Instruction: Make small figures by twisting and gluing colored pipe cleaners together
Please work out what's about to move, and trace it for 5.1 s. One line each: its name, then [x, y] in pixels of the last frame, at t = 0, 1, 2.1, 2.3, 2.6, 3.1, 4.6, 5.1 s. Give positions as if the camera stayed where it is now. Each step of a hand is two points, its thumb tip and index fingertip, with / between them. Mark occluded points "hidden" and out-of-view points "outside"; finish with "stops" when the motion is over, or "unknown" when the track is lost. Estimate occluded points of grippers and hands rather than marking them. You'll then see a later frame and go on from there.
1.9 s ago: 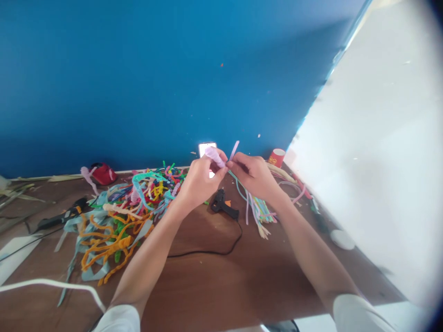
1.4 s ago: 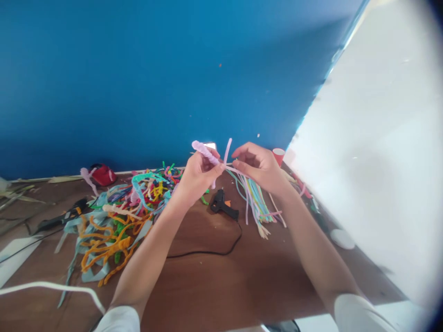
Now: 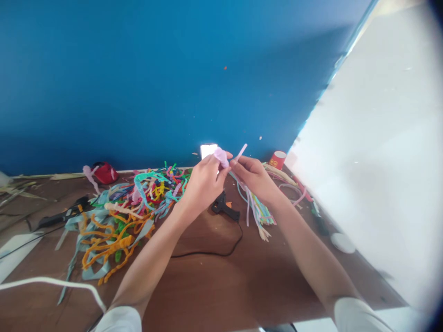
lilac pipe cleaner figure: [224, 160] [214, 156] [214, 155] [214, 156] [216, 156] [216, 160] [209, 156] [239, 179]
left hand: [228, 166]/[232, 161] [231, 165]/[224, 160] [233, 166]/[223, 160] [234, 167]/[224, 160] [228, 166]/[224, 160] [225, 163]/[223, 164] [226, 166]/[220, 164] [232, 173]/[235, 176]
right hand: [229, 161]/[232, 173] [234, 169]/[227, 167] [237, 164]/[238, 161] [236, 172]/[227, 168] [232, 167]/[230, 170] [230, 163]/[232, 170] [232, 169]/[227, 163] [232, 161]/[243, 176]

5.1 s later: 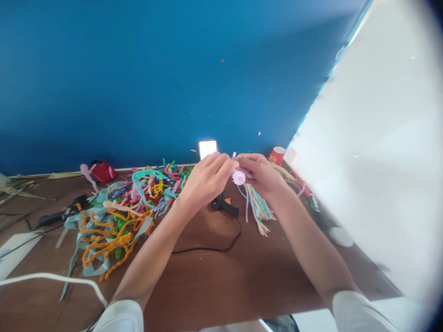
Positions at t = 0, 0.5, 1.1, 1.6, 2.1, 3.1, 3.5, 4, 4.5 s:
lilac pipe cleaner figure: [237, 174] [209, 152] [234, 172] [203, 152] [204, 154] [206, 154] [233, 175] [207, 158] [208, 155]
left hand: [231, 168]/[234, 171] [227, 160]/[222, 159] [229, 166]/[231, 172] [225, 156]/[215, 158] [227, 161]/[214, 164] [228, 161]/[219, 162] [229, 166]/[229, 174] [227, 159]/[219, 154] [230, 161]/[219, 157]
right hand: [231, 156]/[242, 171] [232, 163]/[228, 159] [230, 155]/[238, 170] [229, 158]/[232, 149] [231, 162]/[226, 163] [234, 163]/[228, 159] [231, 156]/[242, 170] [229, 157]/[230, 167] [233, 163]/[229, 163]

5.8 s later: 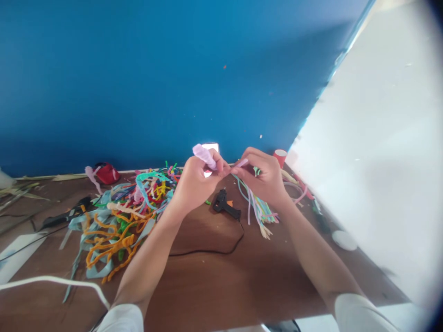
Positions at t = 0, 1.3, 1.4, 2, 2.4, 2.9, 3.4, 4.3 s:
lilac pipe cleaner figure: [209, 160] [208, 160] [209, 159] [220, 186] [203, 170] [209, 173] [231, 194] [218, 184]
left hand: [226, 170]/[221, 173] [228, 170]/[220, 169] [229, 171]/[221, 169] [221, 179]/[222, 187] [224, 177]/[213, 180] [229, 184]/[218, 184] [221, 181]/[226, 189] [220, 177]/[221, 184]
right hand: [230, 172]/[235, 175] [230, 172]/[227, 175] [230, 173]/[230, 177] [226, 172]/[232, 183] [228, 176]/[225, 175] [234, 181]/[230, 182] [230, 171]/[239, 184] [226, 169]/[236, 180]

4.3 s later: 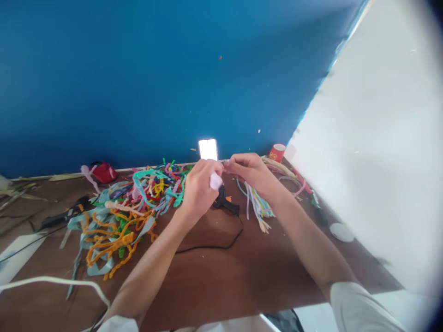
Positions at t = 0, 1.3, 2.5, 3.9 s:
lilac pipe cleaner figure: [215, 180] [218, 187] [205, 172] [194, 163]
left hand: [217, 173]/[218, 179] [213, 172]/[217, 181] [220, 171]/[215, 177] [218, 166]/[207, 164]
right hand: [223, 164]/[233, 175] [220, 163]/[225, 175] [224, 161]/[230, 170] [225, 167]/[218, 163]

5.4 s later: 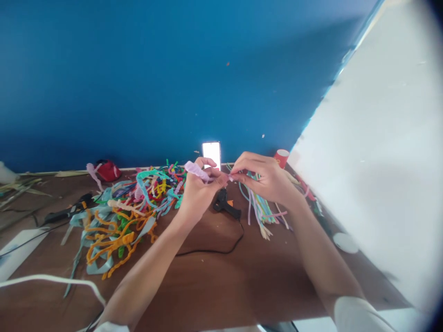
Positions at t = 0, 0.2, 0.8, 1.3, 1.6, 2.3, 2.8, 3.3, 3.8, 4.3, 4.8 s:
lilac pipe cleaner figure: [202, 173] [202, 173] [226, 203] [201, 175] [211, 188] [198, 170] [203, 171] [229, 202] [198, 168] [220, 193] [213, 174]
left hand: [229, 177]/[215, 167] [230, 178]/[216, 168] [219, 181]/[220, 194] [224, 172]/[208, 183] [219, 174]/[211, 188] [224, 173]/[209, 175] [227, 178]/[216, 176] [221, 181]/[231, 180] [225, 173]/[210, 162] [222, 178]/[225, 172] [233, 183]/[234, 174]
right hand: [234, 176]/[231, 177] [235, 177]/[232, 179] [226, 171]/[233, 180] [229, 172]/[223, 172] [228, 172]/[227, 176] [227, 171]/[225, 169] [229, 175]/[229, 179] [226, 172]/[236, 181] [225, 170]/[224, 174] [226, 169]/[229, 178] [241, 173]/[240, 174]

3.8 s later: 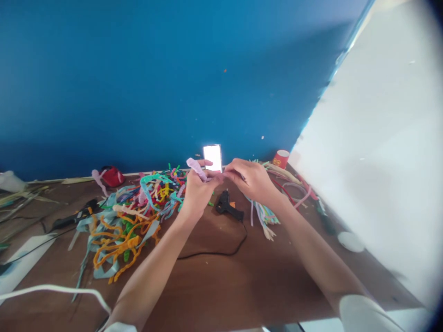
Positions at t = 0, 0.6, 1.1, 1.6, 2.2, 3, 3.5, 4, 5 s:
lilac pipe cleaner figure: [200, 172] [223, 195] [216, 177] [216, 178] [222, 178] [222, 181] [208, 173] [226, 187] [222, 183]
single lilac pipe cleaner: hidden hidden hidden hidden [246, 149] [221, 174] [218, 172] [224, 179] [227, 172]
left hand: [226, 175]/[212, 165] [224, 180]/[226, 174] [235, 185]/[235, 176] [228, 191]/[229, 176] [233, 182]/[237, 179] [222, 169]/[230, 180] [210, 159]/[215, 173] [235, 175]/[226, 199] [236, 191]/[229, 193]
right hand: [227, 173]/[226, 177] [228, 172]/[230, 180] [243, 175]/[242, 176] [248, 176]/[250, 177] [247, 158]/[244, 157] [232, 178]/[219, 171] [241, 173]/[236, 175] [241, 177]/[228, 168] [242, 171]/[243, 167]

